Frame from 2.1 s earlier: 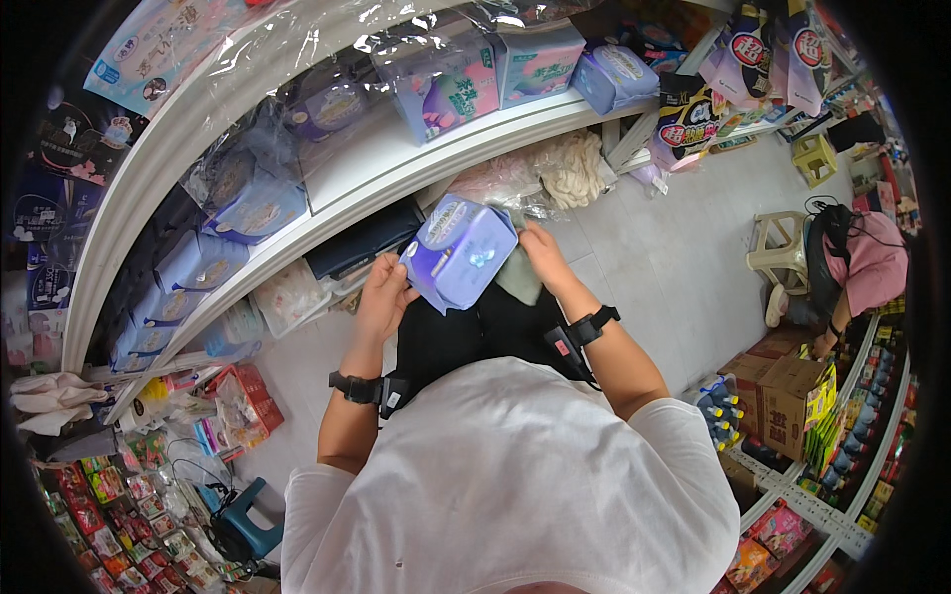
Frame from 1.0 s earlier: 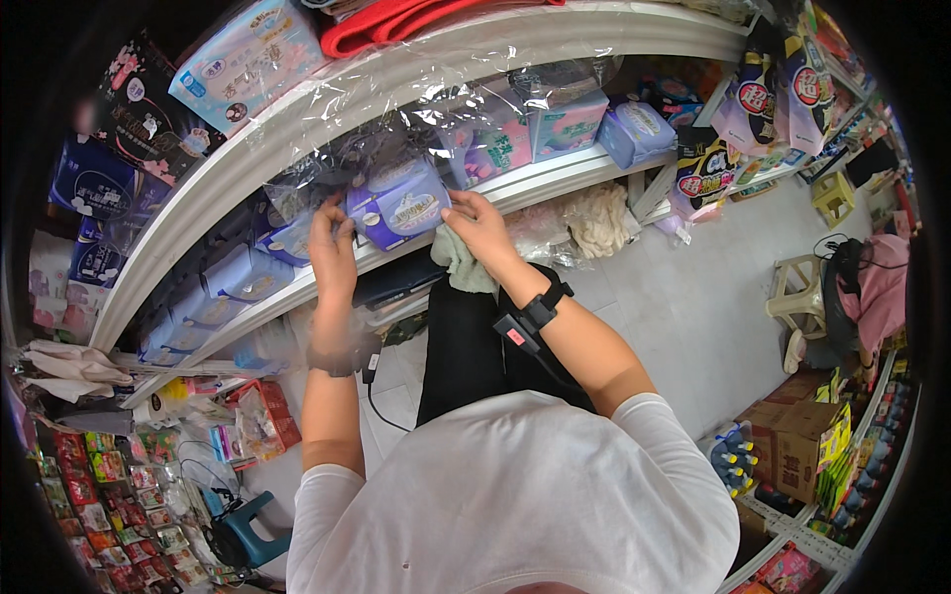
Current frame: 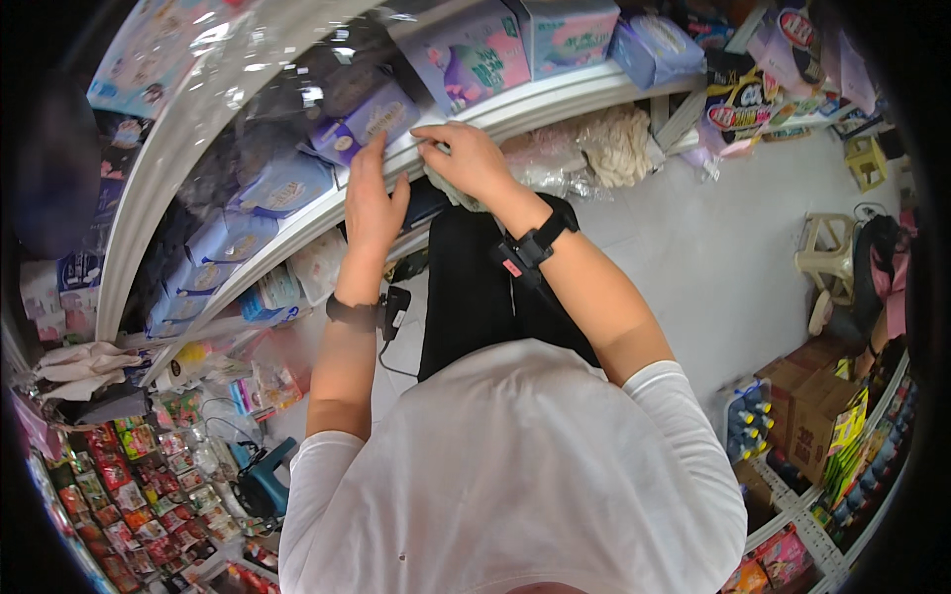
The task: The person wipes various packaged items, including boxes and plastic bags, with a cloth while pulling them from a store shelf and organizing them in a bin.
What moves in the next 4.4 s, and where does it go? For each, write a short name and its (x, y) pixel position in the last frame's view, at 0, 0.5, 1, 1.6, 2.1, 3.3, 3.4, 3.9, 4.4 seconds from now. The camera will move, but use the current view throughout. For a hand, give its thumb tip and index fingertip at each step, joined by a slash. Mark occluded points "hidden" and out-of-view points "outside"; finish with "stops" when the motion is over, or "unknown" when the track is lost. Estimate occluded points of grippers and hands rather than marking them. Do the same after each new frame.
gray-green cleaning cloth: (455, 192) (447, 193) (484, 182) (575, 201) (649, 224) (464, 285) (444, 268) (436, 223) (436, 208)
purple sanitary pad pack: (364, 125) (353, 94) (354, 82) (354, 82) (354, 82) (354, 82) (354, 82) (354, 82) hidden
purple sanitary pad pack: (655, 49) (655, 49) (655, 49) (656, 45) (616, 151) (394, 203) (380, 180) (392, 130) (377, 123)
left hand: (403, 175)/(382, 136) (384, 150)/(359, 113) (395, 148)/(361, 111) (404, 187)/(377, 150) (457, 219)/(435, 157) (388, 237)/(329, 184) (388, 236)/(328, 194) (377, 168)/(346, 133) (375, 177)/(335, 146)
right hand: (424, 148)/(417, 133) (423, 152)/(414, 137) (469, 136)/(465, 125) (634, 71)/(688, 48) (620, 218)/(664, 175) (428, 227)/(424, 212) (415, 203)/(404, 206) (403, 160)/(406, 182) (408, 164)/(401, 148)

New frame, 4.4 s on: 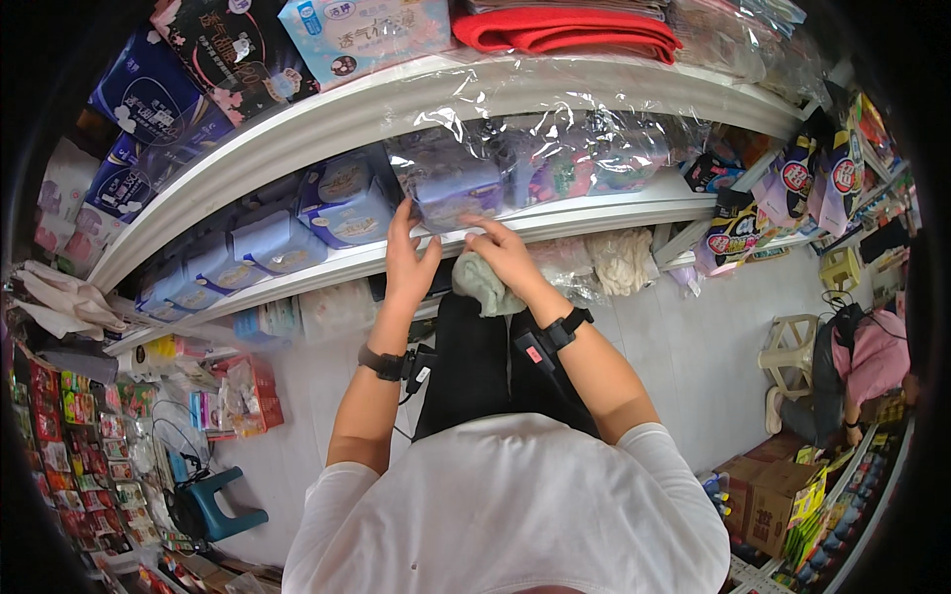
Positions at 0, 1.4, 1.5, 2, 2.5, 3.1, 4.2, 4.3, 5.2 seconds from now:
gray-green cleaning cloth: (481, 284) (509, 316) (509, 319) (507, 324) (503, 305) (454, 301) (440, 318) (462, 295) (440, 313)
blue sanitary pad pack: (346, 205) (354, 200) (361, 200) (368, 204) (367, 238) (442, 336) (456, 338) (446, 343) (464, 305)
left hand: (436, 240)/(408, 200) (342, 226)/(308, 198) (349, 227)/(313, 199) (369, 232)/(312, 191) (373, 268)/(319, 235) (455, 358)/(425, 314) (455, 368)/(426, 324) (455, 365)/(426, 325) (401, 317)/(431, 311)
right hand: (469, 238)/(463, 222) (521, 284)/(504, 286) (520, 286)/(504, 286) (516, 295)/(501, 292) (518, 285)/(506, 277) (457, 334)/(440, 316) (460, 360)/(441, 349) (474, 335)/(455, 324) (462, 362)/(434, 344)

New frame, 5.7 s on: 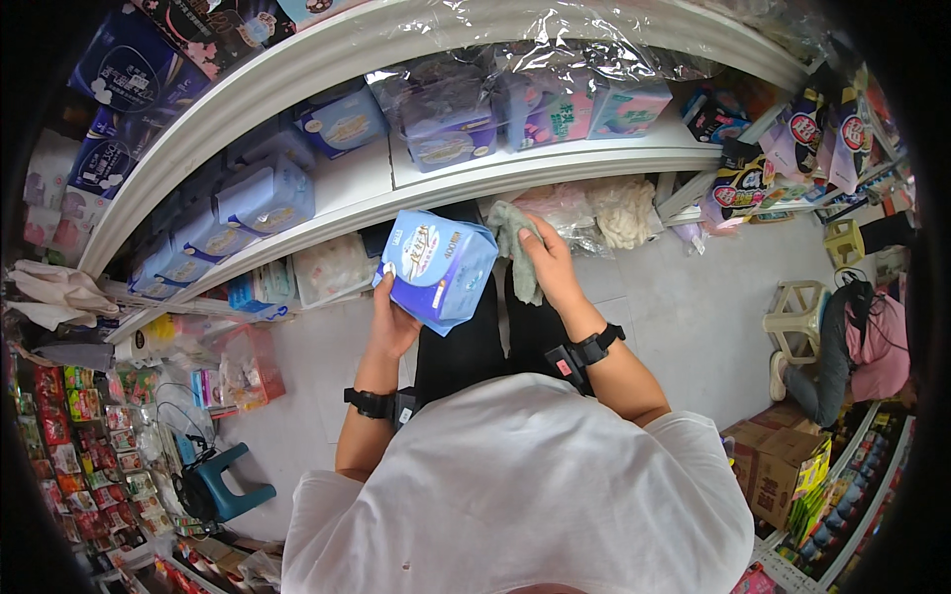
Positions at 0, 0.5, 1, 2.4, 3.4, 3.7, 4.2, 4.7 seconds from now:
gray-green cleaning cloth: (514, 247) (520, 249) (524, 308) (492, 273) (483, 279) (491, 288) (463, 287) (475, 294)
blue sanitary pad pack: (437, 269) (447, 274) (450, 291) (338, 158) stops
left hand: (387, 270)/(414, 257) (411, 282)/(408, 257) (419, 280)/(412, 252) (345, 201)/(311, 174) (394, 426)/(393, 412) (429, 430)/(430, 425) (451, 440)/(453, 437) (439, 449)/(434, 442)
right hand: (521, 233)/(514, 216) (536, 228)/(522, 220) (493, 285)/(492, 254) (487, 268)/(488, 252) (483, 263)/(479, 250) (492, 270)/(489, 256) (457, 273)/(454, 260) (469, 282)/(468, 268)

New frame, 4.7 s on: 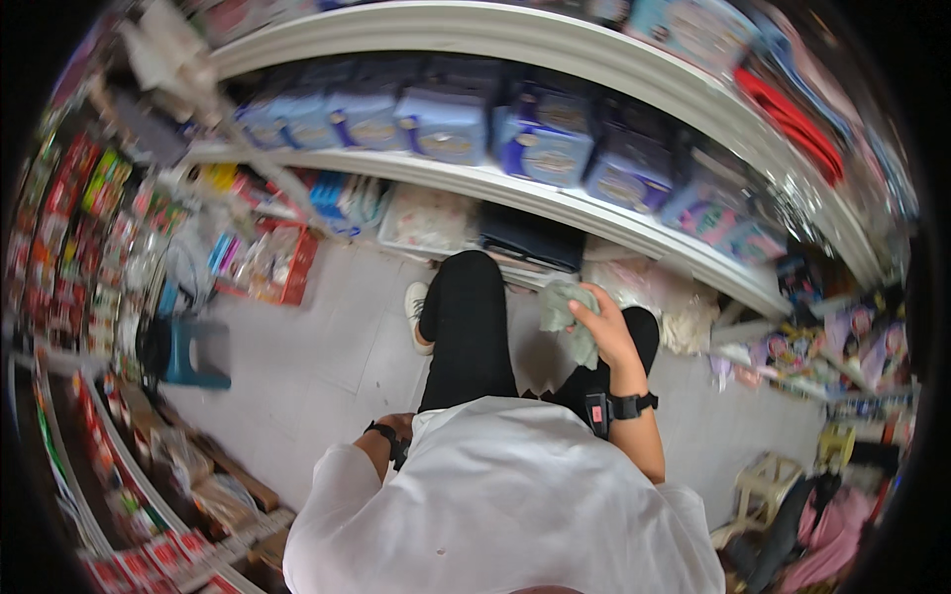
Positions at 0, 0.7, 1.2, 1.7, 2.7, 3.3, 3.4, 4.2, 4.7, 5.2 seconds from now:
gray-green cleaning cloth: (568, 316) (575, 323) (565, 323) (529, 330) (510, 347) (516, 350) (518, 352) (499, 285) (508, 311) (515, 316)
light blue sanitary pad pack: (444, 125) (444, 125) (444, 125) (444, 125) (444, 125) (450, 131) (432, 140) (462, 284) (457, 291) (472, 289)
left hand: (419, 437)/(417, 428) (412, 420)/(409, 415) (430, 419)/(436, 423) (355, 384)/(359, 388) (384, 126)/(389, 115) (425, 113)/(421, 118) (405, 113)/(409, 114) (457, 268)/(459, 272) (439, 262)/(448, 267) (439, 253)/(458, 256)
right hand: (572, 303)/(572, 291) (575, 311)/(575, 298) (560, 308)/(562, 303) (533, 317)/(536, 314) (519, 334)/(526, 318) (527, 340)/(533, 328) (528, 342)/(535, 331) (491, 297)/(502, 284) (516, 301)/(524, 298) (509, 309)/(529, 296)

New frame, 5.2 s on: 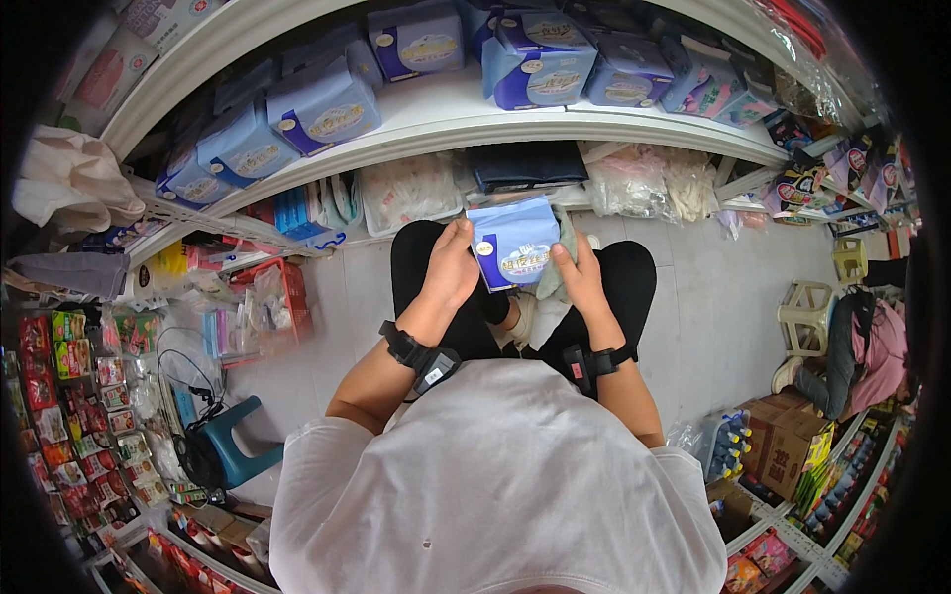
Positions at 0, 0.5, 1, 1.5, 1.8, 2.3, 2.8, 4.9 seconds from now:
gray-green cleaning cloth: (562, 249) (570, 283) (554, 287) (565, 284) (542, 288) (544, 222) (548, 236) (496, 253)
light blue sanitary pad pack: (514, 242) (524, 231) (521, 234) (529, 232) (511, 229) (493, 227) (500, 248) (525, 220)
left hand: (464, 220)/(482, 214) (464, 209)/(487, 201) (468, 213)/(485, 196) (469, 214)/(494, 204) (456, 210)/(477, 203) (453, 212)/(466, 209) (477, 238)/(474, 243) (488, 242)/(486, 237)
right hand: (557, 246)/(563, 224) (585, 238)/(535, 244) (572, 239)/(543, 249) (591, 234)/(535, 237) (566, 239)/(526, 257) (536, 232)/(550, 201) (535, 222)/(547, 205) (494, 251)/(496, 207)

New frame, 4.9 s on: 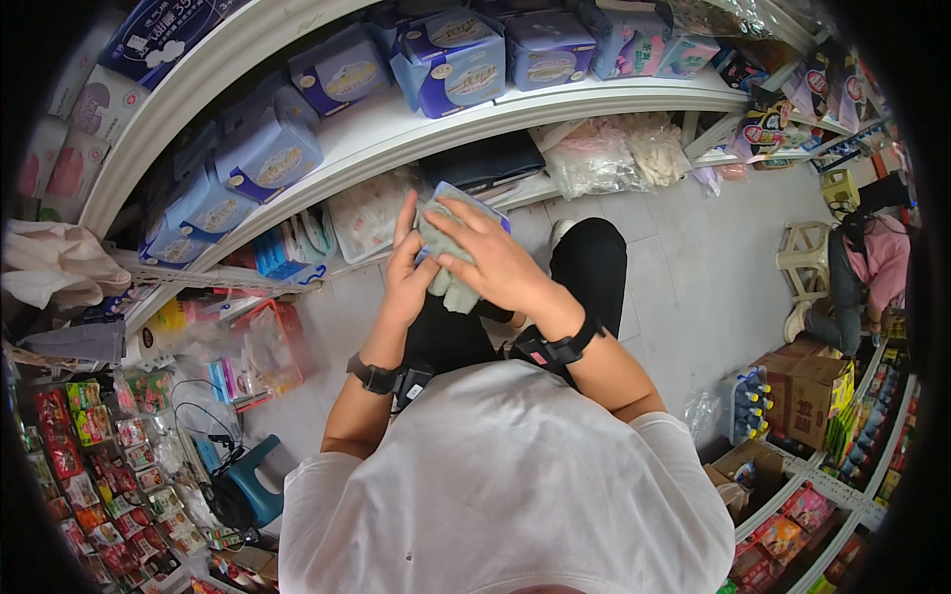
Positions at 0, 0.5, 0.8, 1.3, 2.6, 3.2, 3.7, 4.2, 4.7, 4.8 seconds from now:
gray-green cleaning cloth: (447, 258) (467, 278) (513, 261) (501, 257) (523, 277) (480, 260) (489, 260) stops
light blue sanitary pad pack: (473, 220) (460, 310) (448, 285) (428, 247) (466, 222) (423, 192) (404, 170) (345, 117) (363, 107) (363, 107)
left hand: (441, 249)/(440, 244) (455, 284)/(452, 276) (416, 260)/(418, 253) (373, 226)/(381, 223) (398, 248)/(408, 217) (412, 234)/(385, 200) (390, 212)/(359, 178) (337, 153)/(294, 134) (351, 144)/(319, 119) (350, 146)/(318, 120)
right hand: (444, 257)/(439, 214) (459, 259)/(456, 242) (498, 218)/(500, 232) (493, 247)/(485, 226) (509, 244)/(518, 195) (479, 221)/(484, 190) (492, 222)/(486, 188) (489, 234)/(473, 225) (491, 235)/(476, 231) (491, 237)/(475, 233)

